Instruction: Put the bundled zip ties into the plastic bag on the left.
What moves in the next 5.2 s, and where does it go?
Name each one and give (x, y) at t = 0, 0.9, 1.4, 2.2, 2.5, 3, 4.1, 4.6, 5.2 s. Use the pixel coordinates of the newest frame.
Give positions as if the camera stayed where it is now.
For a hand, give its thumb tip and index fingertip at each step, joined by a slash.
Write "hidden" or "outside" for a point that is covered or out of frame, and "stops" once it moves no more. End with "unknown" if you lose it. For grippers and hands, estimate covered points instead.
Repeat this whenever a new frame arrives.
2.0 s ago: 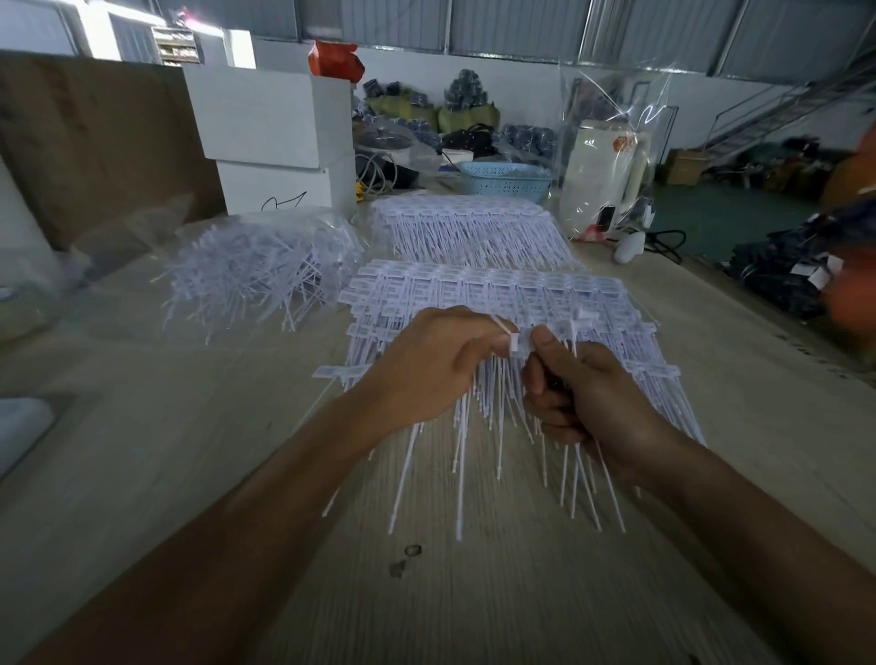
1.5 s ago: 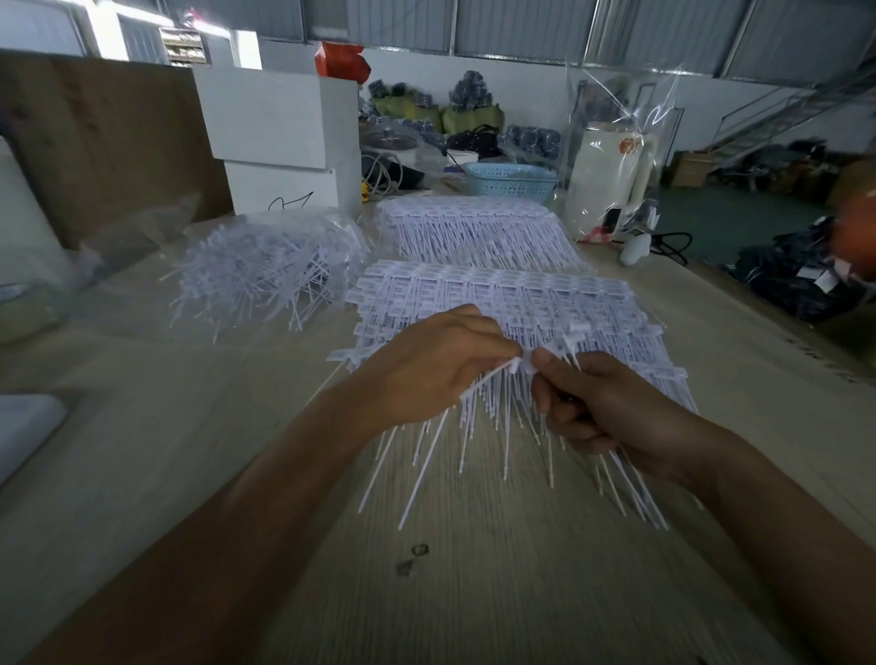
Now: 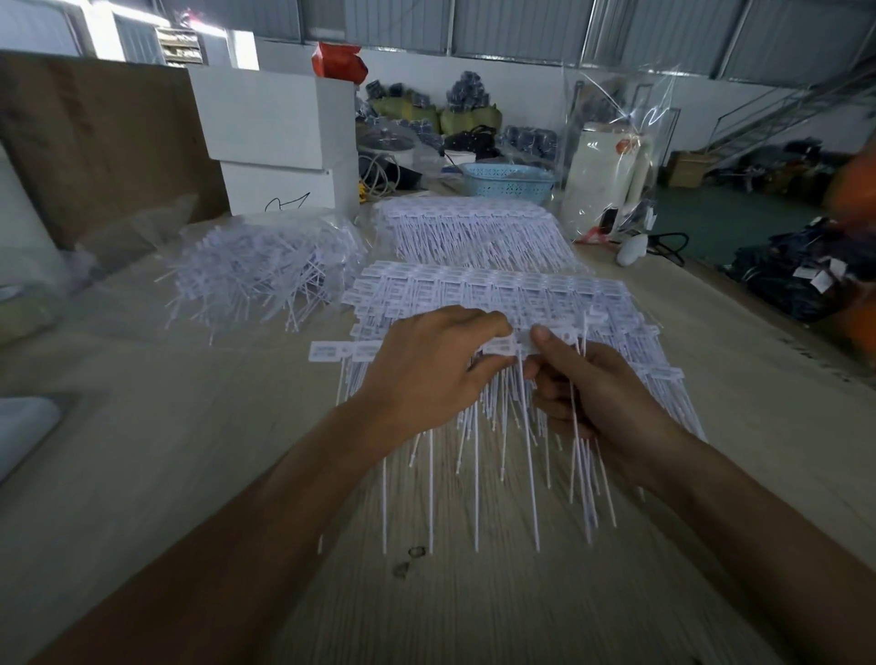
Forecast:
strip of white zip ties: (431, 363) (437, 364) (439, 342) (412, 338) (443, 368) (463, 364) (451, 373) (465, 359) (460, 348)
left hand: (508, 355)/(503, 331) (515, 354)/(515, 329) (509, 375)/(519, 358) (478, 342)/(488, 320) (515, 359)/(530, 336) (497, 352)/(502, 340) (503, 358)/(497, 386) (498, 325)/(513, 346) (496, 325)/(509, 300)
right hand: (536, 326)/(533, 377) (542, 330)/(555, 378) (534, 358)/(562, 407) (556, 330)/(551, 375) (512, 343)/(532, 400) (547, 328)/(549, 368) (533, 353)/(541, 397) (544, 343)/(563, 385) (568, 310)/(544, 372)

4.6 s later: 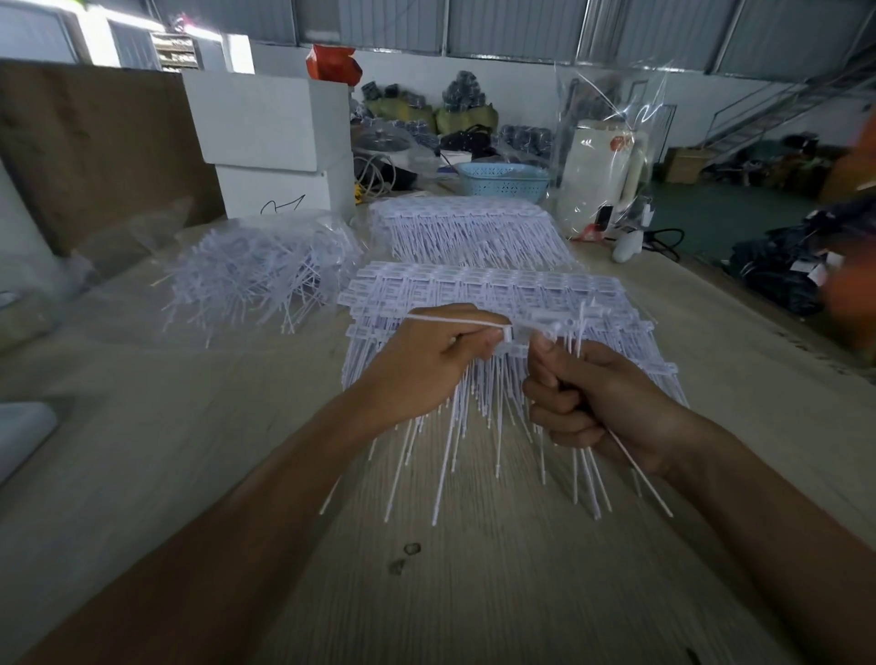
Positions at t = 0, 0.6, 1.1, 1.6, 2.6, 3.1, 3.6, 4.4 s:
strip of white zip ties: (458, 357) (455, 346) (484, 357) (486, 356) (473, 348) (457, 357) (493, 357) (495, 352)
left hand: (492, 323)/(506, 343) (490, 323)/(503, 298) (507, 349)/(518, 315) (498, 354)/(513, 320) (485, 334)/(504, 341) (476, 346)/(493, 322) (514, 357)/(524, 310) (495, 349)/(503, 365)
right hand: (537, 339)/(556, 381) (561, 306)/(538, 369) (545, 328)/(526, 364) (530, 331)/(542, 371) (531, 337)/(565, 379) (539, 329)/(539, 378) (511, 348)/(528, 379) (526, 342)/(529, 369)

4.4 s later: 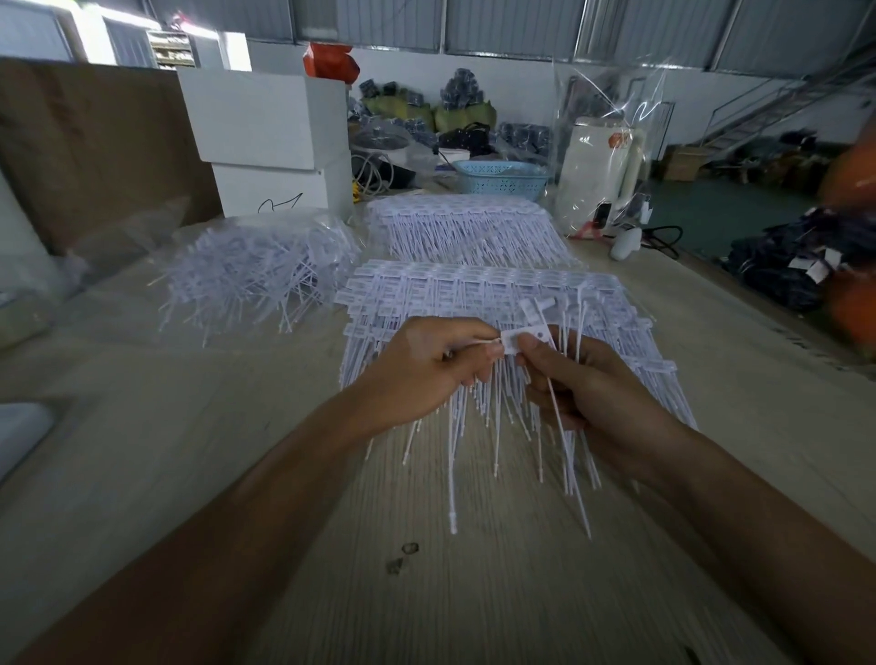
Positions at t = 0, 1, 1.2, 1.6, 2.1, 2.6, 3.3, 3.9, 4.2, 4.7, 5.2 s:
strip of white zip ties: (493, 350) (480, 349) (473, 343) (486, 345) (499, 344) (512, 352) (505, 339) (508, 338) (513, 339) (498, 323) hidden
left hand: (493, 347)/(501, 363) (490, 328)/(507, 319) (469, 321)/(491, 319) (505, 350)/(510, 332) (506, 363)/(513, 318) (491, 341)/(498, 344) (477, 337)/(503, 332) (485, 332)/(503, 315) (501, 331)/(513, 326) (480, 317)/(489, 302) (461, 296)/(472, 290)
right hand: (524, 340)/(527, 367) (523, 334)/(558, 379) (527, 339)/(565, 379) (517, 335)/(522, 373) (521, 341)/(544, 368) (527, 342)/(546, 375) (525, 339)/(544, 377) (526, 332)/(533, 373) (521, 335)/(521, 371) (539, 325)/(510, 347) (526, 331)/(540, 376)

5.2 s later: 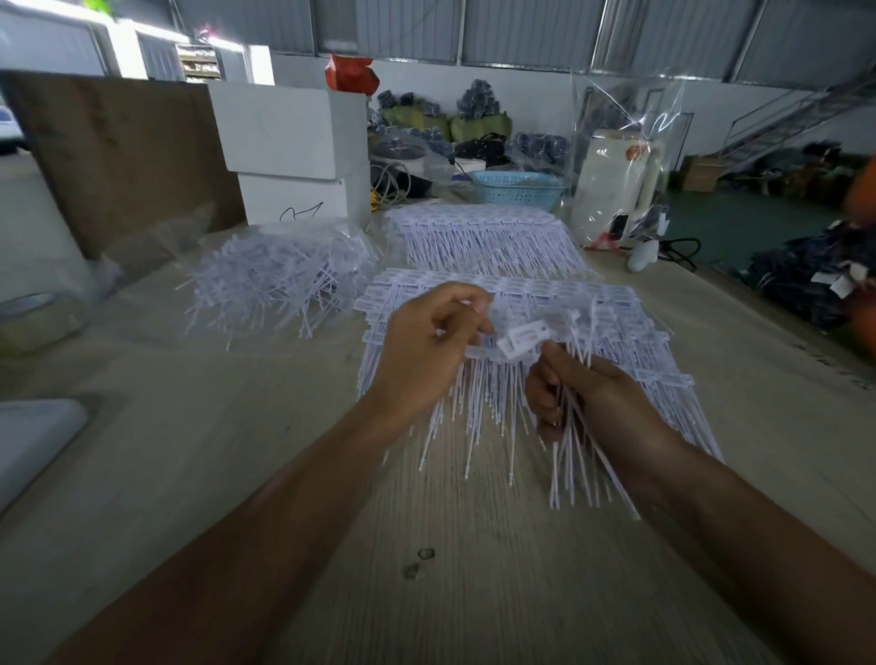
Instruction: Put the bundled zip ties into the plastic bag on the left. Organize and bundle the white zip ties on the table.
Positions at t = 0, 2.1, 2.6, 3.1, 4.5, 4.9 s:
clear plastic bag of zip ties: (266, 281) (179, 244) (187, 251) (195, 258) (256, 272) (256, 272)
left hand: (476, 304)/(488, 298) (216, 275)/(217, 210) unknown

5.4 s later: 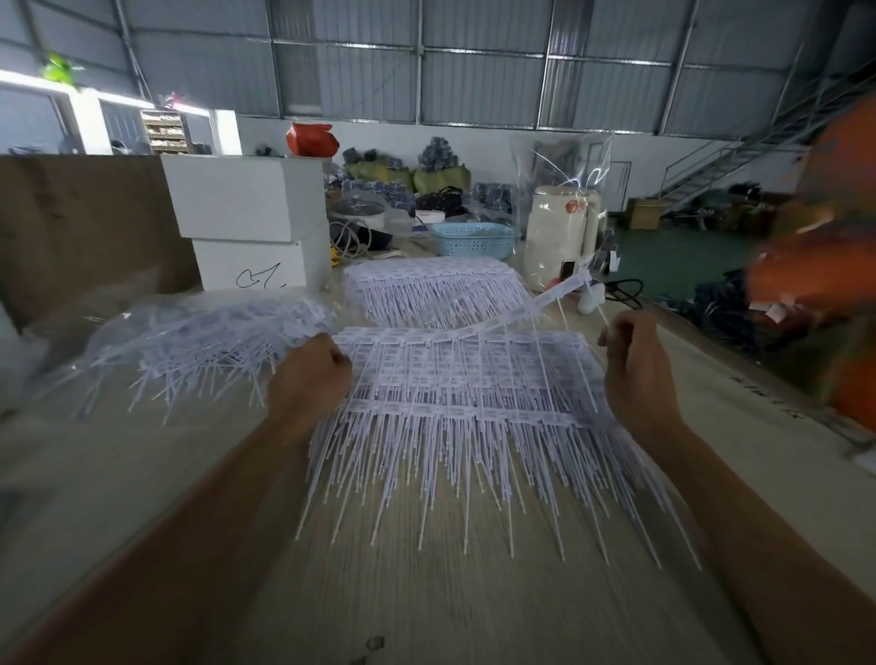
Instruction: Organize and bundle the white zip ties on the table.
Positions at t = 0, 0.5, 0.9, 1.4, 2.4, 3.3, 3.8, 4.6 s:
strip of white zip ties: (465, 340) (454, 317) (507, 288) (456, 332) (348, 440) (352, 435) (343, 448) (347, 442)
small bunch of white zip ties: hidden hidden hidden hidden hidden hidden (548, 465) (519, 466)
left hand: (336, 353)/(337, 360) (412, 339)/(409, 295) (394, 287)/(400, 255) (359, 317)/(368, 283) (472, 410)/(480, 385) (452, 433)/(490, 416) (485, 420)/(473, 396) (458, 411)/(461, 386)
right hand: (618, 333)/(611, 337) (596, 339)/(589, 339) (674, 311)/(663, 300) (607, 336)/(589, 327) (503, 393)/(508, 414) (497, 413)/(509, 441) (503, 401)/(498, 432) (487, 385)/(482, 429)

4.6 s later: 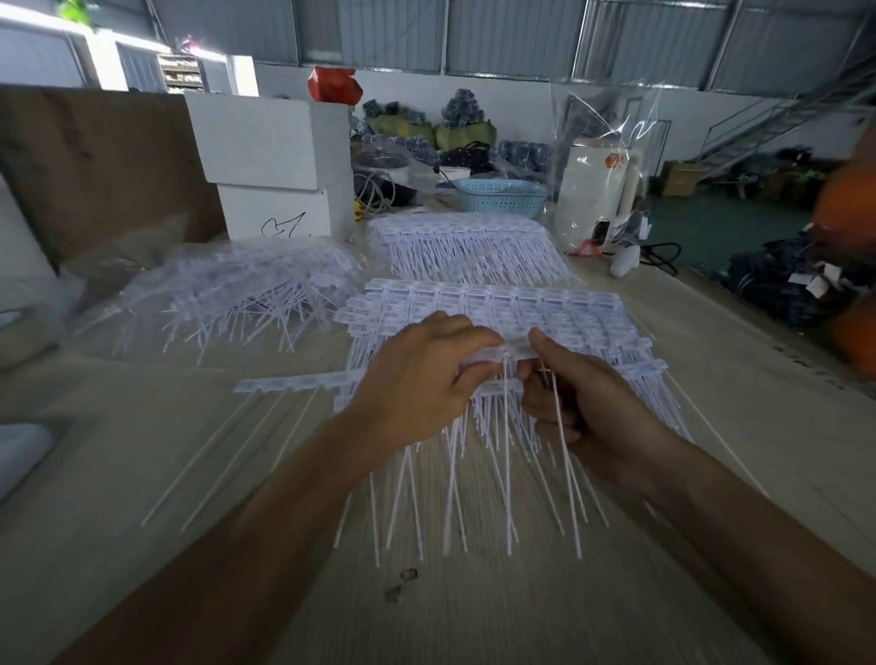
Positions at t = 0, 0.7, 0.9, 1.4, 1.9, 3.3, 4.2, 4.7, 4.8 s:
strip of white zip ties: (383, 387) (383, 392) (382, 392) (369, 397) (355, 383) (395, 391) (413, 401) (419, 393) (421, 393)
left hand: (496, 362)/(499, 338) (494, 362)/(500, 371) (494, 362)/(503, 360) (485, 354)/(505, 330) (471, 365)/(494, 341) (491, 357)/(502, 350) (487, 362)/(507, 372) (481, 344)/(509, 347) (481, 345)/(509, 347)
right hand: (529, 336)/(522, 380) (523, 355)/(533, 394) (523, 351)/(530, 390) (527, 347)/(522, 395) (529, 360)/(535, 416) (526, 356)/(531, 393) (522, 368)/(499, 371) (528, 340)/(551, 397) (526, 338)/(561, 397)

